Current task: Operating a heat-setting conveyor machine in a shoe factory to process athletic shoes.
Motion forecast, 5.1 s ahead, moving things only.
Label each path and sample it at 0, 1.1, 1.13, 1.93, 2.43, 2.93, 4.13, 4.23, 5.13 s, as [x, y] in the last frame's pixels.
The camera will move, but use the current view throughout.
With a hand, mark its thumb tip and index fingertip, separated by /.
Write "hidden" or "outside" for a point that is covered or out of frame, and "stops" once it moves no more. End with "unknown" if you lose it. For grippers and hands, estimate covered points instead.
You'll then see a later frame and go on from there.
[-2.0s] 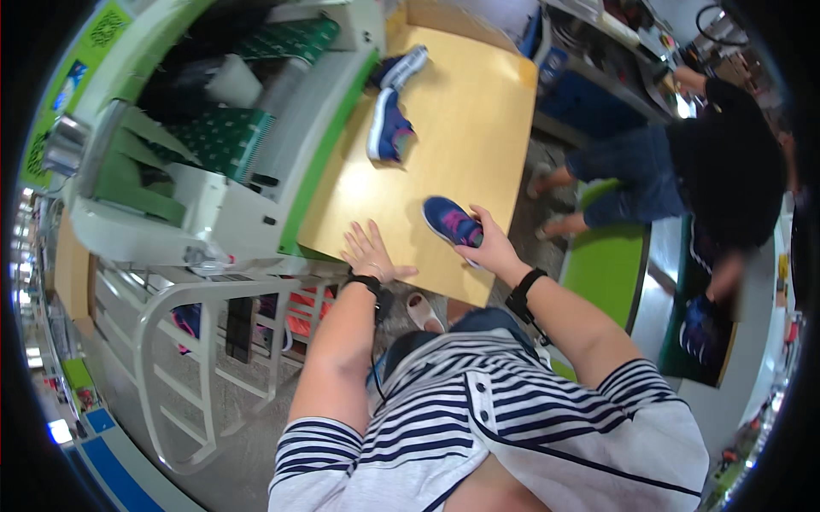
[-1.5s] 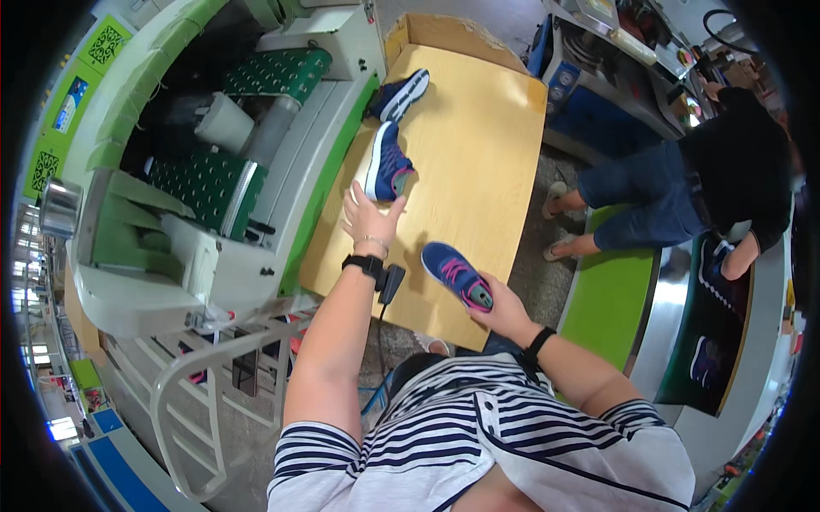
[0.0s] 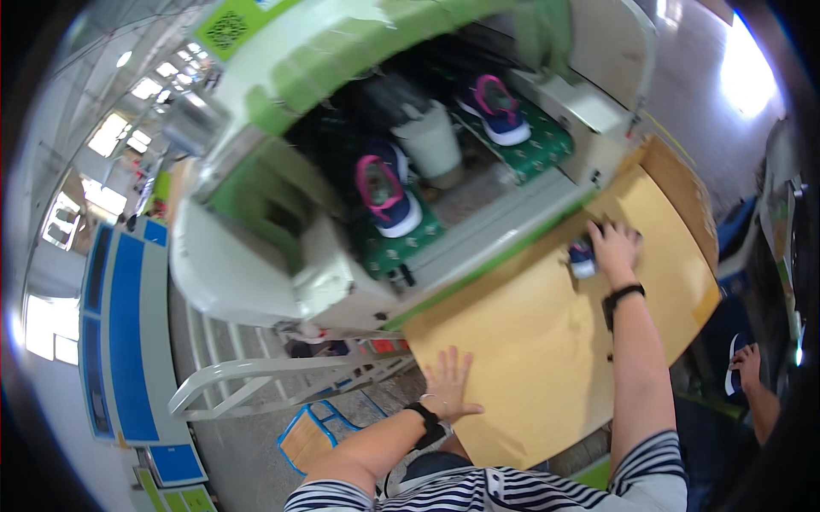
navy sneaker with pink laces: [586, 253] [513, 403] [513, 405] [520, 412] [520, 412] [523, 417] [286, 173] stops
navy sneaker with pink laces: hidden [620, 307] [620, 307] [567, 382] [512, 398] [364, 231] [280, 219] stops
navy sneaker with pink laces: hidden hidden hidden hidden hidden [626, 241] [571, 312] [573, 341] [538, 409]
left hand: [480, 409]/[464, 352] [467, 411]/[469, 346] [466, 412]/[466, 347] [463, 413]/[463, 346] [488, 373]/[516, 357] [355, 235]/[415, 224] [485, 375]/[468, 340] [486, 375]/[469, 340] [482, 395]/[464, 332]
right hand: [592, 228]/[606, 218] [508, 434]/[515, 410] [515, 424]/[530, 399] [567, 401]/[597, 386] [549, 414]/[573, 374] [519, 440]/[553, 407] [556, 325]/[567, 308] [554, 365]/[569, 343] [519, 431]/[543, 419]

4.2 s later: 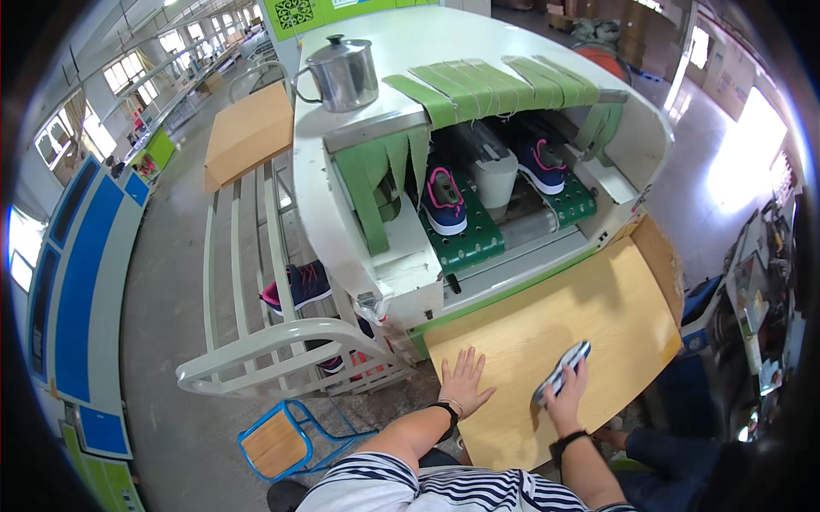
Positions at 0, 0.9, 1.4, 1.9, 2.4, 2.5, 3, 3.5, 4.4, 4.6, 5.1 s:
navy sneaker with pink laces: [562, 371] [529, 427] [524, 424] stops
left hand: [492, 389]/[481, 355] [483, 409]/[474, 350] unknown
right hand: [551, 385]/[566, 367] [520, 440]/[542, 429] stops

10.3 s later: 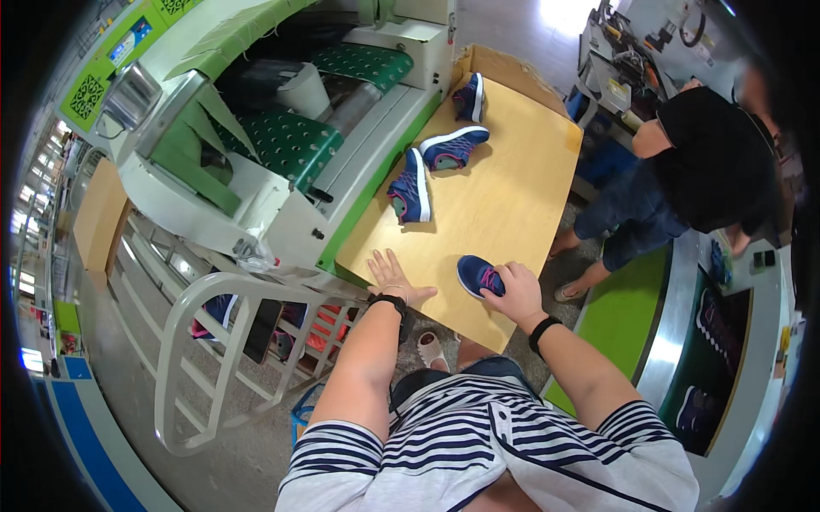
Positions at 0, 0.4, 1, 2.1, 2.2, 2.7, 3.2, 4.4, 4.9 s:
navy sneaker with pink laces: [482, 279] [487, 282] [435, 272] [315, 123] [292, 124] [309, 97] stops
navy sneaker with pink laces: [410, 188] [410, 188] [410, 188] [436, 171] [426, 133] [368, 45] stops
navy sneaker with pink laces: [454, 147] [454, 147] [454, 147] [454, 147] [454, 147] [454, 147] [464, 151] [481, 253] [481, 253]
navy sneaker with pink laces: hidden [483, 114] [483, 114] [483, 114] [483, 114] [483, 114] [536, 157] [506, 238] [510, 235]
navy sneaker with pink laces: hidden hidden hidden hidden hidden hidden hidden [446, 146] [478, 160]
left hand: [434, 294]/[387, 250] [433, 294]/[384, 251] [415, 300]/[381, 260] [325, 147]/[275, 137] [307, 134]/[260, 127] [398, 173]/[390, 137] [453, 187]/[443, 143] [409, 148]/[383, 154] [474, 183]/[453, 160]
right hand: [488, 292]/[497, 272] [493, 301]/[508, 262] [457, 272]/[461, 257] [436, 194]/[451, 164] [430, 160]/[445, 127] [414, 88]/[416, 72] [531, 172]/[548, 148] [497, 274]/[512, 242] [515, 262]/[527, 235]

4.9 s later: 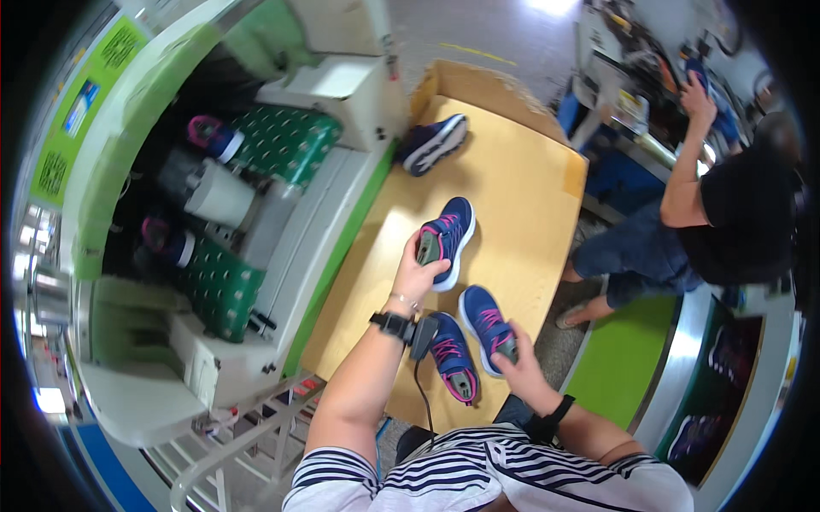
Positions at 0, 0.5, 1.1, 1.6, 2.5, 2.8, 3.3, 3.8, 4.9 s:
navy sneaker with pink laces: [433, 142] [433, 142] [418, 181] [450, 344] [407, 287] [278, 139] [216, 133] stops
navy sneaker with pink laces: [451, 356] [451, 356] [451, 356] [375, 362] [228, 330] [220, 287] [163, 252] stops
navy sneaker with pink laces: [488, 326] [260, 132] [235, 148] [235, 148] [235, 148] [235, 148] [235, 148] [235, 148] hidden
navy sneaker with pink laces: [446, 239] [208, 268] [178, 262] [178, 262] [178, 262] [178, 262] [178, 262] [178, 262] hidden
navy sneaker with pink laces: hidden hidden hidden [453, 120] [453, 120] [453, 120] [465, 110] [444, 297] [406, 379]
left hand: [444, 265]/[419, 231] [211, 274]/[178, 282] [369, 365]/[341, 337] [383, 389]/[356, 365] [286, 332]/[208, 330] [251, 285]/[190, 291] [266, 328]/[194, 317] outside/[432, 502] outside
right hand: [493, 356]/[511, 320] [269, 152]/[271, 115] [443, 194]/[443, 172] [443, 376]/[446, 333] [423, 313]/[442, 263] [291, 167]/[292, 116] [470, 137]/[493, 111] [470, 332]/[469, 309] [428, 392]/[431, 361]

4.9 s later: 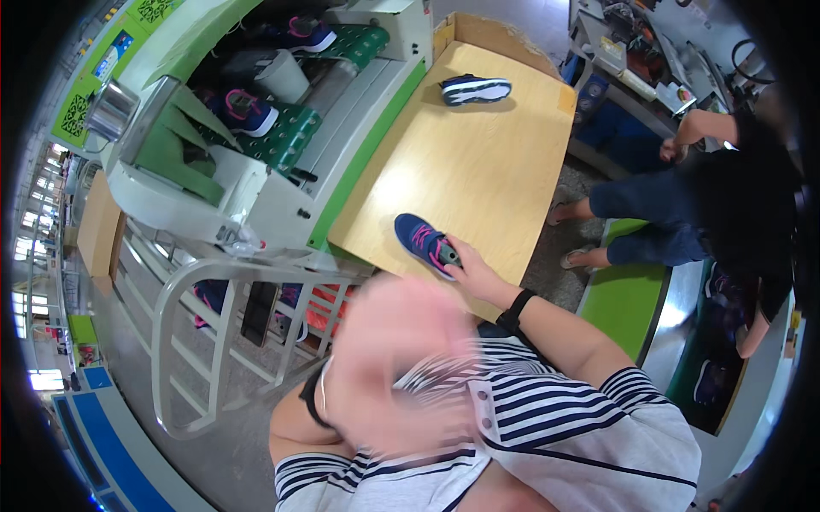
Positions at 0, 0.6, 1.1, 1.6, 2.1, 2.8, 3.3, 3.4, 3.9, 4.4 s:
navy sneaker with pink laces: [427, 246] [424, 226] [424, 232] [424, 224] [279, 113] [239, 108] stops
navy sneaker with pink laces: [474, 90] [474, 90] [468, 126] [490, 171] [407, 65] [308, 33] stops
navy sneaker with pink laces: hidden hidden hidden hidden hidden [404, 111] [404, 111] [405, 165] [420, 226] [429, 225]
left hand: [463, 378]/[458, 359] [443, 264]/[408, 226] [443, 274]/[411, 233] [441, 257]/[408, 221] [293, 134]/[242, 132] [414, 271]/[371, 238] [425, 291]/[378, 247] [427, 291]/[380, 246] [430, 286]/[385, 238] [426, 280]/[381, 232]
right hand: [446, 268]/[449, 236] [480, 144]/[480, 123] [501, 150]/[496, 135] [468, 198]/[498, 180] [426, 87]/[437, 61] [471, 268]/[458, 233] [443, 155]/[428, 123] [428, 140]/[405, 114] [437, 243]/[443, 223] [707, 276]/[662, 258]

